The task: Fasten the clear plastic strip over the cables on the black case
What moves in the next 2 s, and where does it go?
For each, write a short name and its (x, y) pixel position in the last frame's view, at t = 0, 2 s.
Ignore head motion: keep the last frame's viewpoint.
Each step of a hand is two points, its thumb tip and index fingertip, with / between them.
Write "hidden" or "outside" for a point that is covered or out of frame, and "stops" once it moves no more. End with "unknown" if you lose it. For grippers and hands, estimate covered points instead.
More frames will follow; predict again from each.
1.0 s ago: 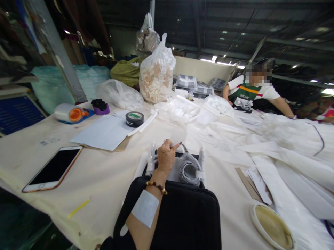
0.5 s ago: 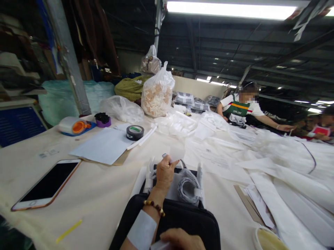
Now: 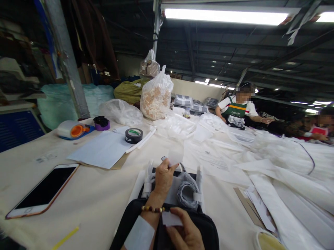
clear plastic strip: (175, 156) (174, 211)
left hand: (176, 165)/(170, 170) (168, 221)/(168, 234)

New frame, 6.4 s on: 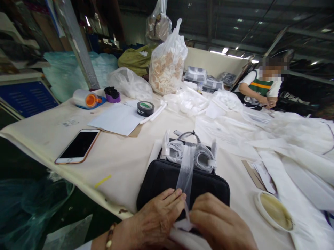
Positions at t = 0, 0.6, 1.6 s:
clear plastic strip: (185, 179) (186, 176) (188, 162)
left hand: (178, 226)/(186, 204) (177, 211)/(181, 188) (185, 193)/(191, 179)
right hand: (194, 227)/(183, 229) (188, 169)/(187, 175) (192, 167)/(189, 174)

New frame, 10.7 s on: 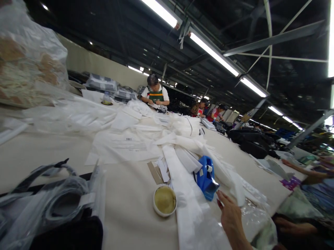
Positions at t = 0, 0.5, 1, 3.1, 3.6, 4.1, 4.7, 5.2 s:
black case with cables: (50, 219) (50, 219) (50, 219) (50, 219) outside outside (29, 246) (20, 231)
piece of clear tape: (217, 190) (220, 199) outside hidden hidden hidden hidden hidden
right hand: (218, 190)/(217, 192) (217, 200)/(218, 204) (71, 241)/outside unknown

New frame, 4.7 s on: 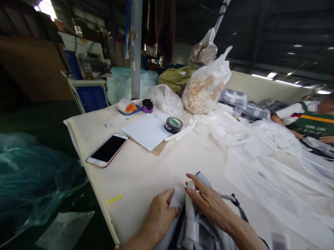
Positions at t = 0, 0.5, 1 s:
black case with cables: (211, 226) (208, 208) (208, 210)
white backing sheet: (176, 208) (175, 194) (179, 193)
left hand: (176, 210)/(178, 197) (175, 218)/(181, 201) (185, 216)/(191, 202)
right hand: (186, 184)/(186, 175) (193, 194)/(190, 182) (192, 195)/(189, 182)

